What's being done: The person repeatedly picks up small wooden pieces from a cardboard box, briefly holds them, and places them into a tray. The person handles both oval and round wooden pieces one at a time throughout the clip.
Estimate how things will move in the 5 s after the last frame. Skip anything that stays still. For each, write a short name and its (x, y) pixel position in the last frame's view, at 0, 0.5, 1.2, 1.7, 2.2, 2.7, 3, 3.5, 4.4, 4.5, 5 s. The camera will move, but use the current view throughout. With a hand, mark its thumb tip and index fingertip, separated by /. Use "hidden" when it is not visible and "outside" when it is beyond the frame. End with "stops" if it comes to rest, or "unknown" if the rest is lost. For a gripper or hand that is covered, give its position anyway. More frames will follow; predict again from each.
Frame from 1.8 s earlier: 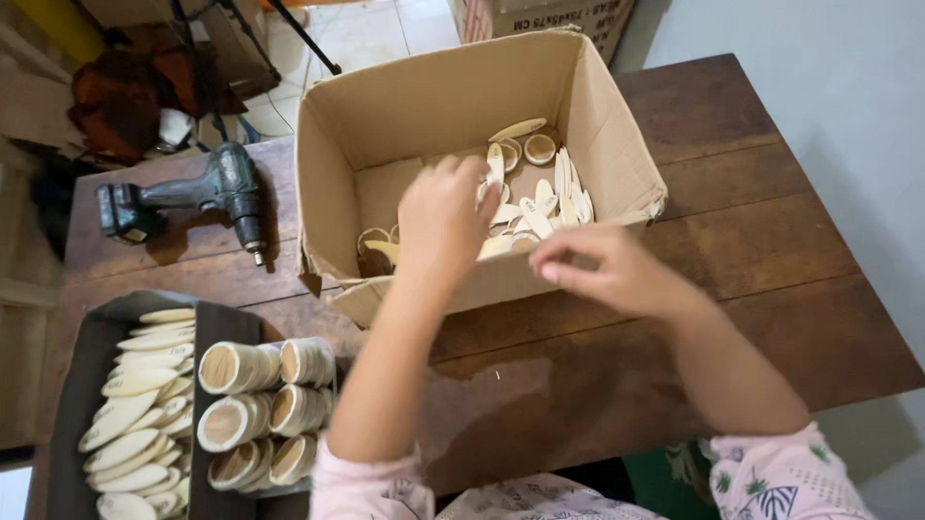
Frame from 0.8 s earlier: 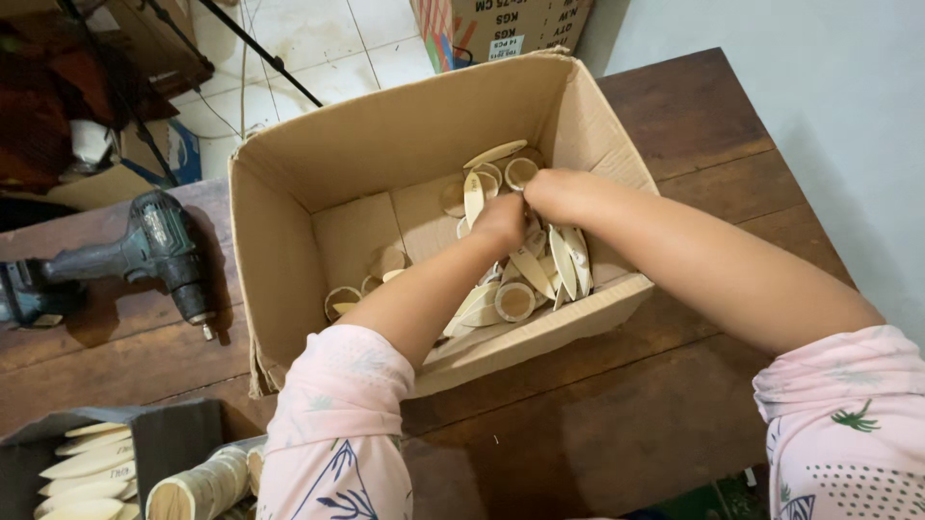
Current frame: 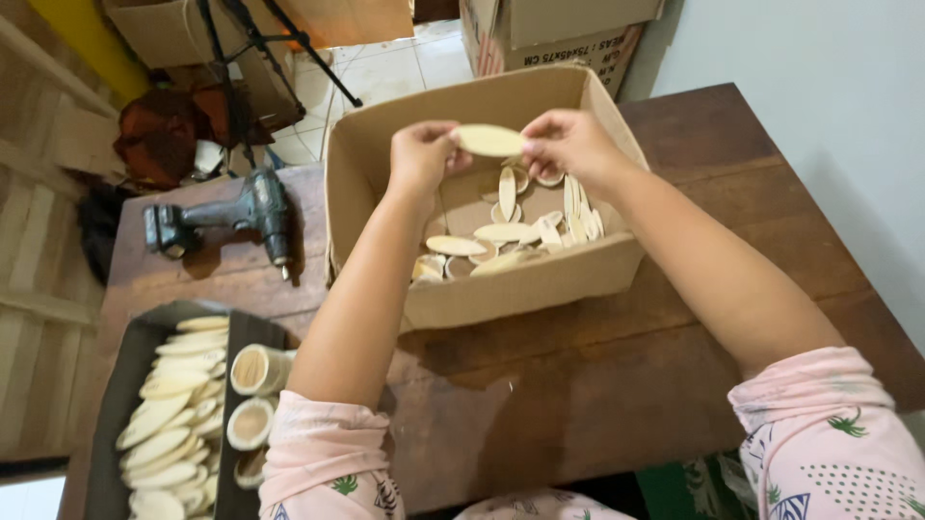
oval wooden piece: (490, 140) (511, 233) (511, 331) (515, 347) (521, 350) (524, 350) (520, 352) (517, 350) (516, 348) (516, 347) (522, 354)
left hand: (455, 135)/(454, 129) (468, 242)/(466, 228) (475, 343)/(474, 333) (478, 356)/(481, 343) (482, 366)/(485, 355) (487, 373)/(489, 363) (481, 363)/(485, 349) (480, 355)/(488, 362) (481, 354)/(487, 356) (479, 353)/(487, 355) (478, 359)/(485, 366)
right hand: (525, 149)/(524, 135) (557, 247)/(555, 238) (549, 338)/(546, 332) (553, 356)/(548, 349) (562, 352)/(556, 345) (564, 349)/(555, 341) (561, 358)/(555, 348) (559, 343)/(559, 355) (561, 340)/(559, 351) (559, 340)/(557, 351) (574, 354)/(555, 373)

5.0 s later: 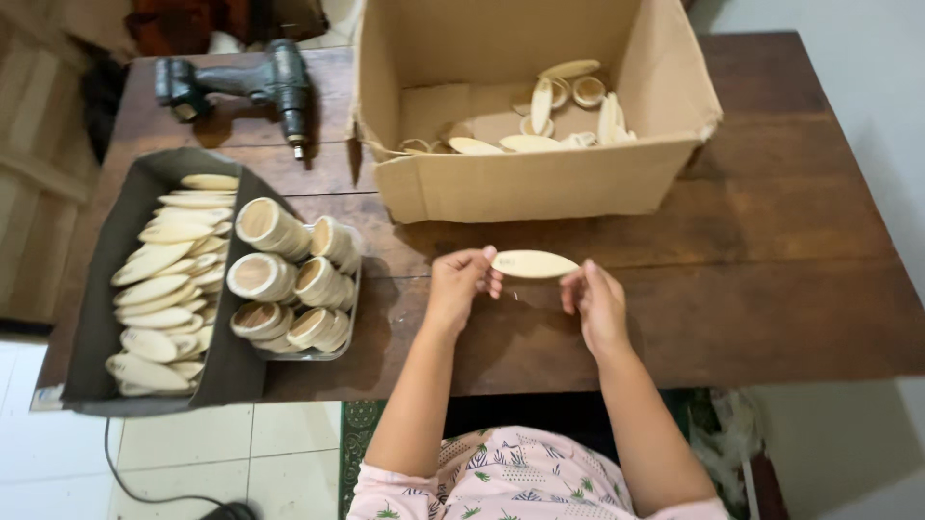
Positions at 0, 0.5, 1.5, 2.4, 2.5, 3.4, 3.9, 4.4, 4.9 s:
oval wooden piece: (533, 264) (319, 327) (185, 226) stops
round wooden piece: hidden hidden hidden hidden hidden hidden hidden (519, 169) (527, 149)
left hand: (492, 249)/(498, 260) (225, 328)/(237, 330) (121, 202)/(133, 224) (533, 137)/(522, 145) (536, 119)/(525, 129) (500, 150)/(497, 157) (506, 161)/(504, 148) (508, 166)/(510, 157) (516, 134)/(523, 111)
right hand: (590, 262)/(567, 280) (571, 281)/(553, 294) (557, 284)/(549, 293) (627, 223)/(611, 230) (632, 181)/(618, 181) (556, 133)/(559, 135) (556, 124)/(557, 127) (536, 141)/(528, 136) (538, 142)/(543, 138)

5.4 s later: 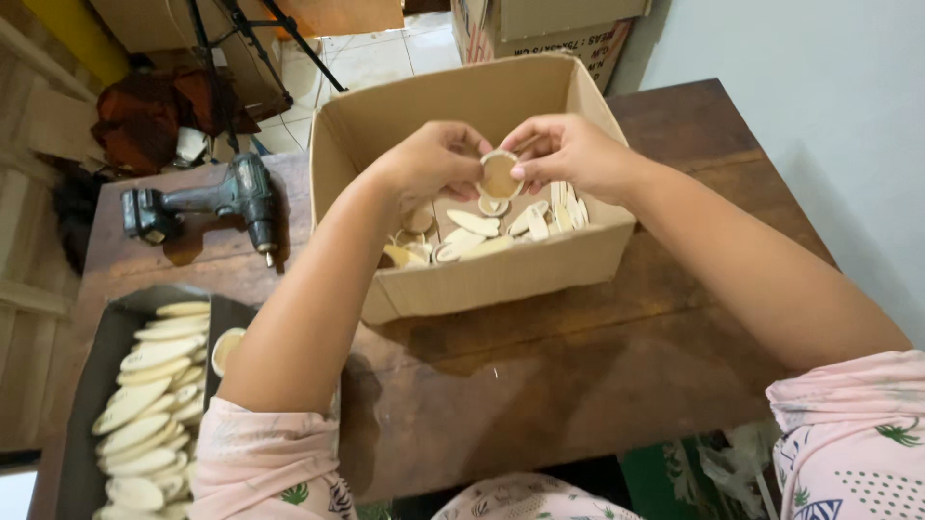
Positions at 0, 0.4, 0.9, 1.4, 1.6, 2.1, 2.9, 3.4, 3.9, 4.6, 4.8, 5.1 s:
round wooden piece: (500, 175) (525, 270) (500, 353) (498, 354) (496, 353) (494, 355) (494, 362) (492, 358) (490, 354) (499, 351) (499, 349) (469, 383)
left hand: (485, 176)/(491, 156) (520, 273)/(511, 248) (489, 374)/(489, 341) (476, 366)/(482, 343) (475, 366)/(479, 343) (473, 367)/(472, 351) (487, 372)/(486, 347) (489, 385)/(470, 340) (483, 375)/(466, 340) (503, 390)/(488, 366) (494, 384)/(493, 374) (464, 414)/(465, 407)
right hand: (513, 177)/(503, 146) (542, 284)/(539, 245) (509, 350)/(510, 333) (517, 365)/(514, 342) (516, 364)/(512, 344) (509, 373)/(510, 358) (502, 377)/(508, 363) (506, 374)/(503, 390) (504, 378)/(508, 357) (514, 364)/(515, 336) (518, 361)/(515, 336) (518, 365)/(510, 348)

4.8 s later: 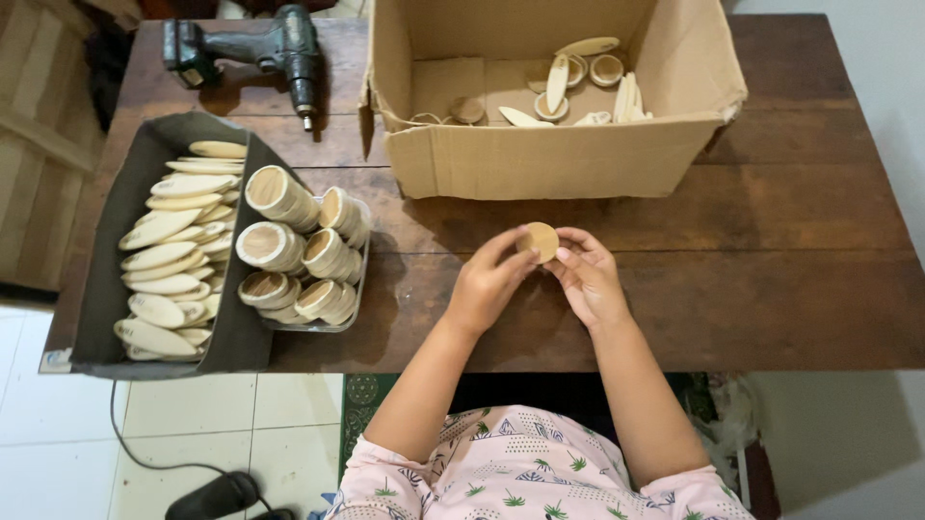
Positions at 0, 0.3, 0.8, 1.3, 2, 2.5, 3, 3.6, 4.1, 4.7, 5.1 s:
round wooden piece: (538, 243) (507, 260) (347, 288) (311, 295) stops
oval wooden piece: hidden hidden hidden hidden hidden hidden hidden hidden (535, 119) (547, 103) (582, 16)
left hand: (533, 263)/(534, 252) (502, 278)/(504, 270) (329, 304)/(324, 301) (288, 302)/(286, 296) (302, 304)/(289, 291) (396, 309)/(390, 300) (663, 183)/(658, 180) (533, 80)/(540, 84) (504, 131)/(500, 139) (517, 104)/(520, 106) (550, 2)/(555, 2)
right hand: (557, 252)/(558, 229) (556, 258)/(550, 242) (554, 264)/(545, 248) (549, 265)/(540, 249) (550, 262)/(536, 250) (539, 268)/(529, 254) (626, 230)/(596, 222) (595, 103)/(599, 100) (575, 117)/(566, 117) (578, 92)/(575, 91) (604, 29)/(599, 16)

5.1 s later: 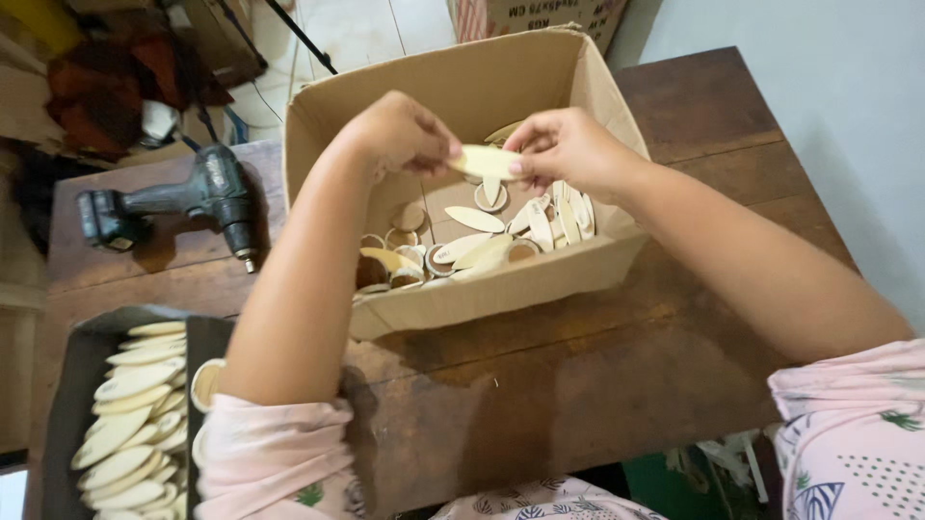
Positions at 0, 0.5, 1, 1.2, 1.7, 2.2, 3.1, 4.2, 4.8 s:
oval wooden piece: (487, 162) (491, 233) (490, 331) (494, 344) (491, 346) (490, 344) (500, 349) (500, 346) (300, 517)
left hand: (453, 155)/(458, 154) (439, 251)/(453, 236) (447, 362)/(453, 346) (453, 372)/(457, 359) (454, 376)/(457, 365) (448, 373)/(454, 359) (456, 372)/(463, 372) (453, 370)/(461, 370) outside
right hand: (511, 172)/(504, 156) (536, 264)/(535, 231) (532, 349)/(533, 333) (532, 358)/(534, 344) (523, 358)/(524, 346) (529, 359)/(531, 346) (542, 354)/(541, 356) (545, 347)/(542, 349) (526, 353)/(523, 352)

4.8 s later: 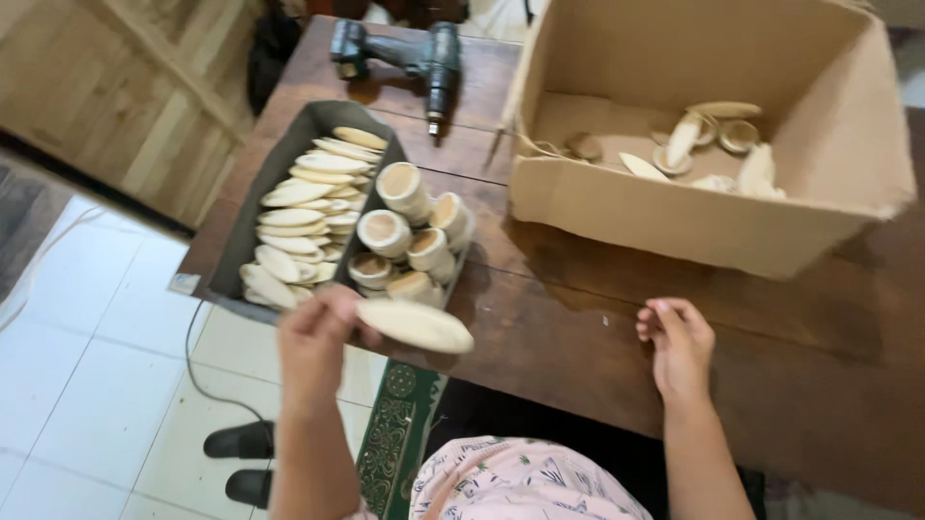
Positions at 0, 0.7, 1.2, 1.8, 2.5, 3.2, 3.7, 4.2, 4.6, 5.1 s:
oval wooden piece: (413, 325) (349, 144) (345, 149) stops
oval wooden piece: hidden hidden hidden hidden hidden (746, 154) (781, 85) (690, 240) (637, 304) (632, 304)
left hand: (354, 304)/(355, 305) (303, 115)/(315, 144) (372, 98)/(385, 97) (730, 145)/(718, 151) (731, 205)/(714, 201) (714, 183)/(706, 180) (750, 68)/(746, 57) (638, 215)/(644, 212) (596, 287)/(604, 286) (592, 285)/(601, 284)
right hand: (659, 304)/(655, 303) (645, 300)/(640, 303) (647, 302)/(638, 302) (824, 176)/(806, 184) (750, 191)/(743, 199) (777, 133)/(765, 144) (827, 103)/(831, 85) (745, 263)/(742, 239) (679, 321)/(680, 307) (673, 322)/(672, 309)

